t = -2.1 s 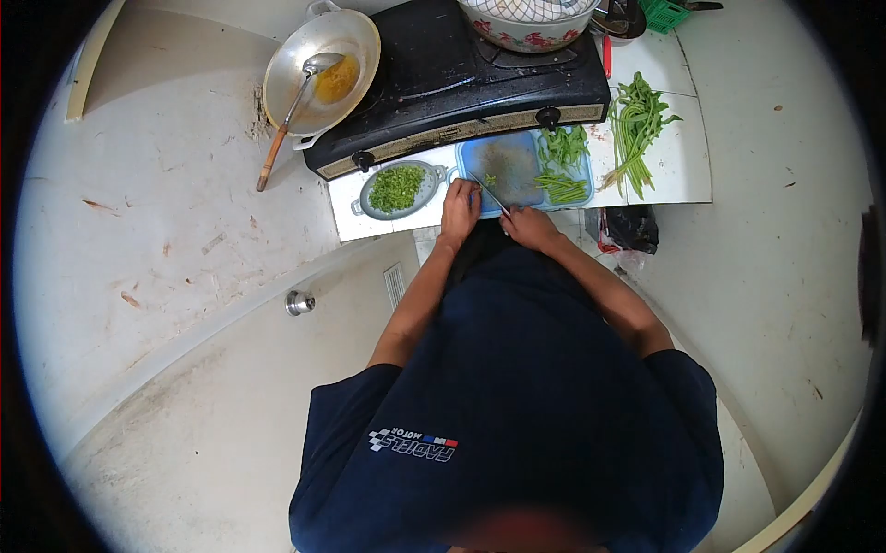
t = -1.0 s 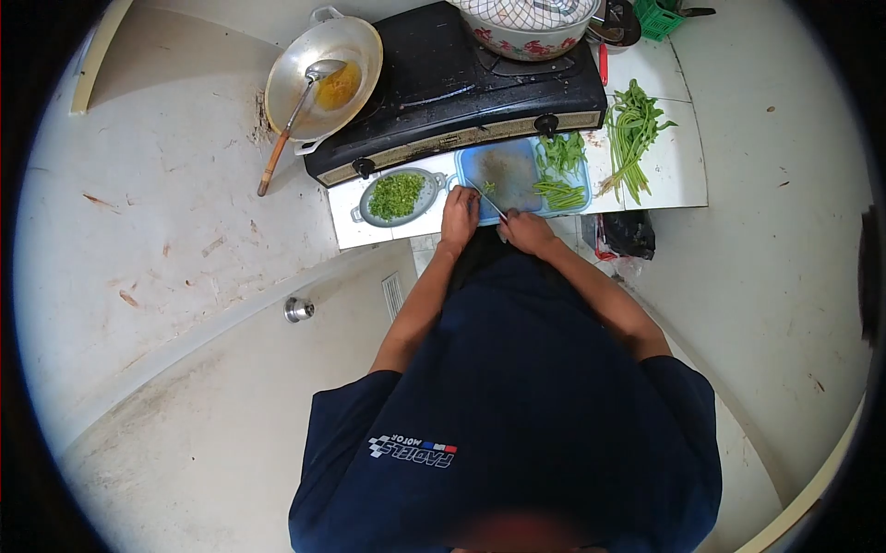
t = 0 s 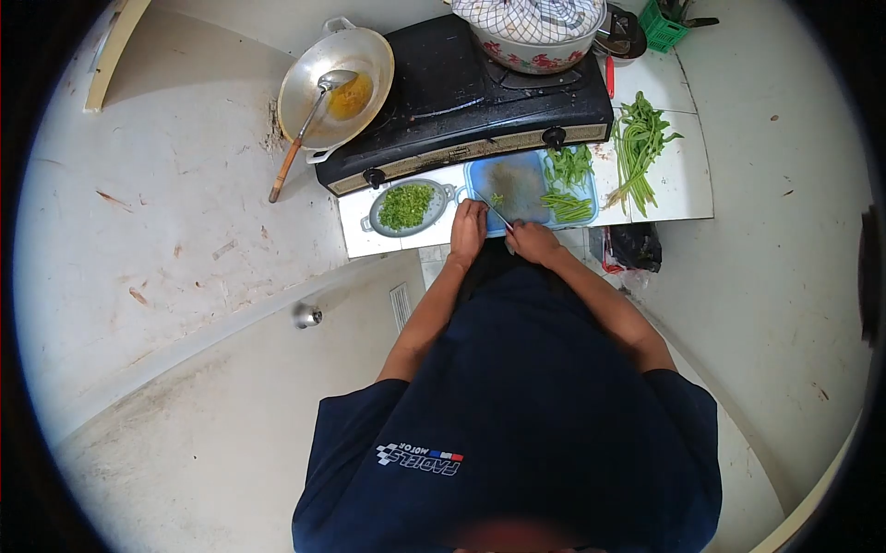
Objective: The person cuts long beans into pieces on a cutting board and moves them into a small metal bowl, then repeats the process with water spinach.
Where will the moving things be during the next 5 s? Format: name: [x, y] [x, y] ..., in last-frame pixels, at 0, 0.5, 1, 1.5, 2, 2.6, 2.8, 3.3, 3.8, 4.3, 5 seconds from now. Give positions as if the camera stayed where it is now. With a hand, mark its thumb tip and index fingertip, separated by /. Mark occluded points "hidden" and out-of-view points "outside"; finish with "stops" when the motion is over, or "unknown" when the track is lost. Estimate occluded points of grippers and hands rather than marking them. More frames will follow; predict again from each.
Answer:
right hand: [506, 233]/[519, 231] [508, 233]/[520, 232] [506, 234]/[518, 232] [506, 232]/[519, 230] [511, 238]/[524, 235] [509, 235]/[520, 235] [516, 240]/[527, 239] stops

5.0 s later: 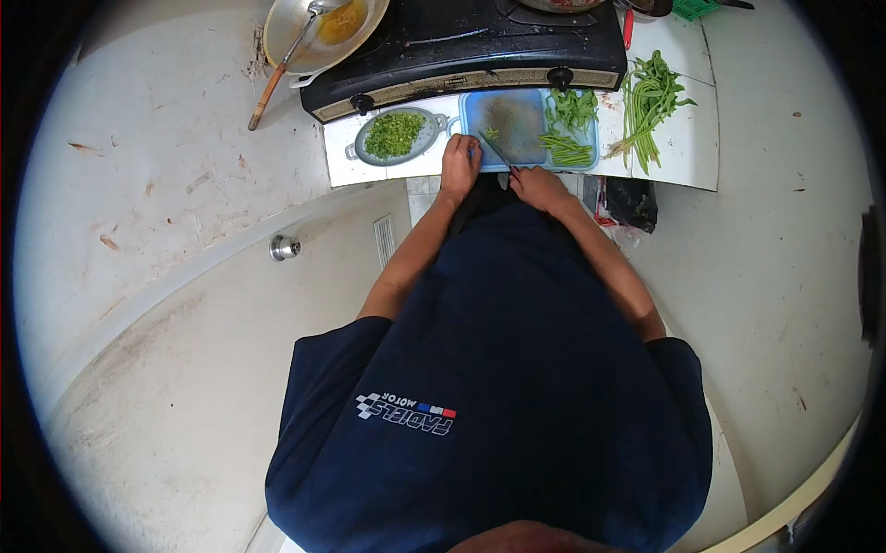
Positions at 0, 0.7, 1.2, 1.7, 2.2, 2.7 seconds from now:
left hand: [476, 148]/[476, 144] [473, 149]/[474, 146] [486, 156]/[492, 139] [495, 166]/[510, 144] [473, 154]/[484, 131] [478, 158]/[498, 132]
right hand: [511, 181]/[523, 185] [513, 186]/[524, 188] [520, 176]/[537, 173] [526, 175]/[543, 170] [528, 179]/[543, 172] [518, 180]/[530, 170]

